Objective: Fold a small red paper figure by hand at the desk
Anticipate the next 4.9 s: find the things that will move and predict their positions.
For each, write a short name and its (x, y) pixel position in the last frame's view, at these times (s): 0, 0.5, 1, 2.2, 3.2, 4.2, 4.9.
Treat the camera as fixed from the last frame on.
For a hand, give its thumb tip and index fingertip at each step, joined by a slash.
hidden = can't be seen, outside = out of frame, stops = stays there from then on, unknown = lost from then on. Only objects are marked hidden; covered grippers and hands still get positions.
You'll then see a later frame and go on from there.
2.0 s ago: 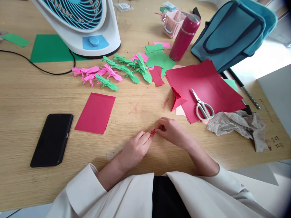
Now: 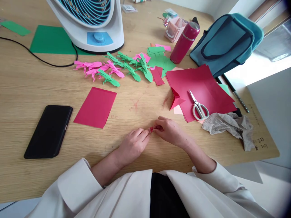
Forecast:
small red folded paper figure: (151, 129) (152, 129) (152, 129) (153, 128) (152, 126) (152, 127) (155, 134)
right hand: (157, 129)/(157, 131) (154, 128)/(156, 131) (156, 132)/(156, 135) (158, 138)/(154, 136) (157, 137)/(152, 134) (163, 142)/(156, 135) (164, 137)/(159, 129)

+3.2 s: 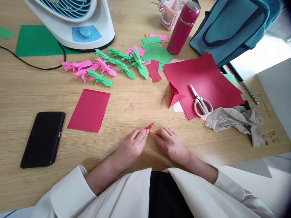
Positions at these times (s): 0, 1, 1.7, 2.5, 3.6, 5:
small red folded paper figure: (149, 127) (150, 127) (153, 135) (153, 135) (152, 132) (155, 132)
left hand: (142, 141)/(149, 131) (143, 139)/(148, 131) (148, 143)/(153, 136) (147, 145)/(153, 137) (147, 131)/(152, 127) (153, 131)/(149, 134)
right hand: (156, 139)/(149, 135) (162, 143)/(154, 136) (163, 138)/(157, 129) (160, 141)/(152, 134) (162, 143)/(152, 135) (162, 144)/(153, 136)

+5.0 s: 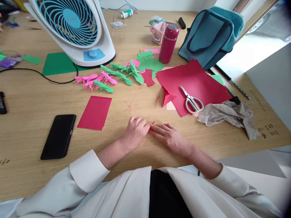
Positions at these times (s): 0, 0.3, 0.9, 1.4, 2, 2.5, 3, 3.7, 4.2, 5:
small red folded paper figure: (151, 128) (149, 128) (149, 128) (148, 128) (147, 127) (147, 127) (148, 129) (151, 132) (144, 123) (137, 112)
left hand: (148, 127)/(146, 130) (147, 130)/(147, 131) (147, 132)/(148, 133) (144, 136)/(149, 132) (144, 137)/(149, 131) (143, 137)/(149, 131) (142, 139)/(145, 133) (147, 129)/(146, 132) (140, 122)/(139, 122) (138, 112)/(136, 114)
right hand: (158, 139)/(149, 132) (157, 139)/(149, 132) (157, 139)/(149, 132) (158, 138)/(149, 131) (157, 138)/(149, 130) (156, 138)/(149, 131) (156, 139)/(148, 130) (155, 136)/(152, 133) (143, 125)/(144, 123) (138, 116)/(140, 118)

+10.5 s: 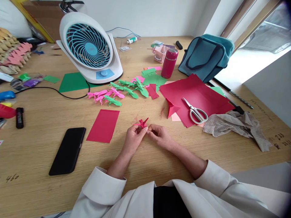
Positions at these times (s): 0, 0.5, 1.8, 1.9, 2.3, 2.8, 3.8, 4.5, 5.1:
right hand: (146, 132)/(149, 136) (146, 131)/(150, 136) (146, 132)/(151, 136) (146, 132)/(150, 136) (146, 131)/(150, 136) (147, 130)/(149, 134) (147, 130)/(149, 132) (151, 127)/(153, 130) (198, 118)/(200, 115)

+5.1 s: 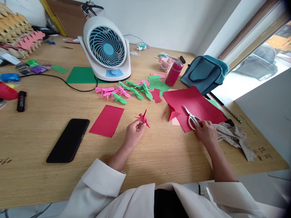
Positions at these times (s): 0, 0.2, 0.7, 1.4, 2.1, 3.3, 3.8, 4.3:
small red folded paper figure: (144, 119) (144, 119) (146, 119) (137, 116) stops
white-handled scissors: (191, 119) (191, 118) (182, 117) (153, 135) stops
left hand: (147, 124)/(145, 128) (146, 124)/(145, 128) (147, 124)/(145, 127) (140, 119)/(139, 121) stops
right hand: (195, 125)/(197, 123) (193, 122)/(196, 121) (177, 125)/(177, 122) (152, 143)/(156, 146) stops

